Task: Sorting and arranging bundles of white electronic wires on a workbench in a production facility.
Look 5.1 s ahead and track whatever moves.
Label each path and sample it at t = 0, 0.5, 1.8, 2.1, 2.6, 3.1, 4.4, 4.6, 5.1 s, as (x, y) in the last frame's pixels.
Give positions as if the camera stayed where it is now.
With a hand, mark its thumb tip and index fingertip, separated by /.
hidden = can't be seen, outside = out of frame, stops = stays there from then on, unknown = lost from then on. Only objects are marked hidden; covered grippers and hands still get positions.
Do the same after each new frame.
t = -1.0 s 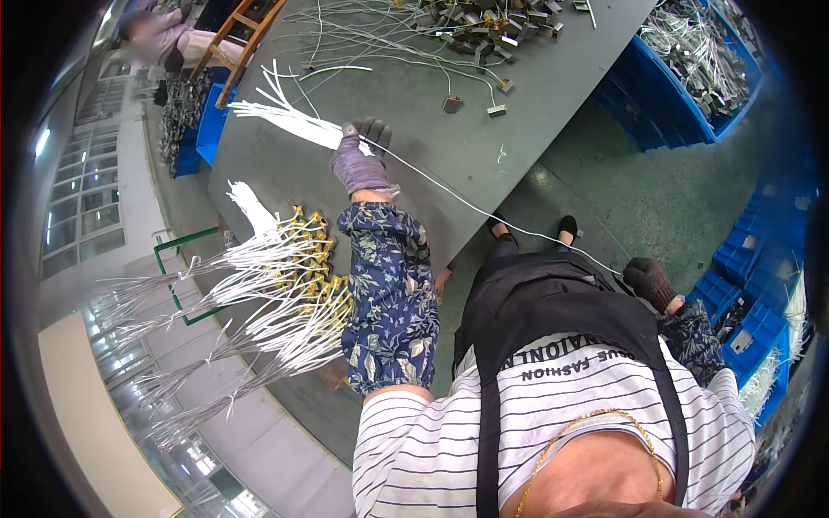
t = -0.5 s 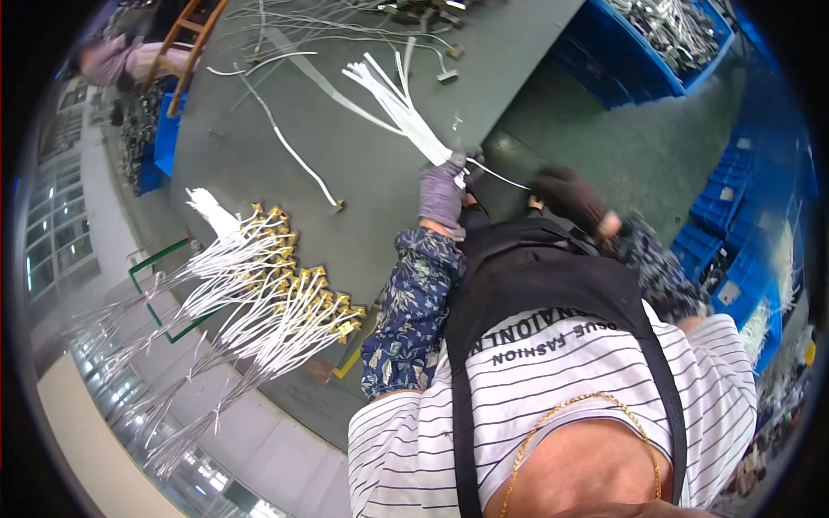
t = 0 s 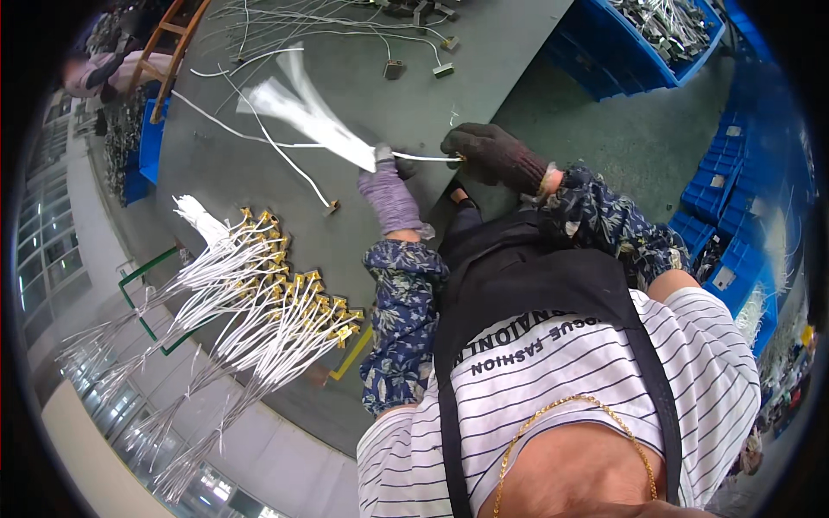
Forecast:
bundle of white sleeves: (324, 129) (352, 125) (278, 150) (282, 160) (281, 160) (327, 84) (232, 135) (323, 108) (295, 117)
white wire with metal connector: (311, 145) (310, 128) (303, 140) (298, 113) (258, 69) stops
white wire with metal connector: (369, 34) (369, 34) (369, 34) (369, 34) (367, 34) (385, 126) (400, 138) (324, 119) (263, 125)
white wire with metal connector: (350, 26) (350, 26) (350, 26) (350, 26) (350, 26) (350, 26) (350, 26) (350, 26) (322, 32)
left hand: (384, 143)/(396, 150) (403, 151)/(408, 160) (324, 156)/(337, 162) (323, 164)/(339, 169) (318, 167)/(333, 167) (364, 90)/(379, 89) (282, 117)/(293, 118) (367, 126)/(368, 137) (336, 132)/(345, 132)
right hand: (467, 164)/(449, 148) (431, 178)/(427, 149) (357, 128)/(360, 114) (358, 168)/(364, 162) (435, 90)/(440, 79) (457, 183)/(457, 172) (569, 206)/(566, 205) (480, 155)/(475, 143) (380, 101)/(383, 84)

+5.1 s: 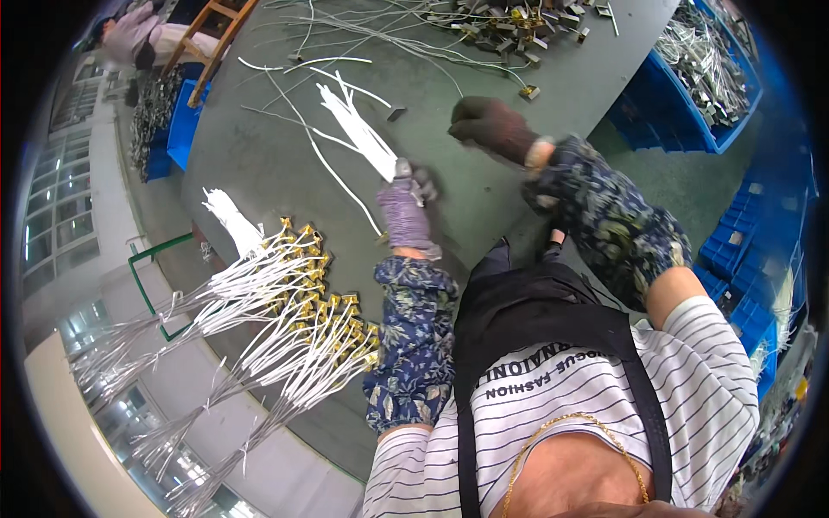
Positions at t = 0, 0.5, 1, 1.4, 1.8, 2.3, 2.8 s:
bundle of white sleeves: (364, 136) (414, 84) (434, 98) (435, 154) (486, 129) (353, 75) (487, 112)
white wire with metal connector: (408, 52) (470, 104) (471, 142) (465, 139) (551, 192) (550, 187) (565, 201)
left hand: (406, 160)/(414, 162) (438, 93)/(455, 97) (459, 119)/(469, 124) (471, 187)/(485, 192) (509, 148)/(523, 152) (410, 79)/(418, 78) (531, 167)/(530, 175)
right hand: (457, 138)/(460, 119) (544, 200)/(547, 163) (493, 124)/(493, 110) (476, 74)/(483, 53) (576, 269)/(565, 264) (630, 297)/(631, 303) (612, 276)/(611, 271)

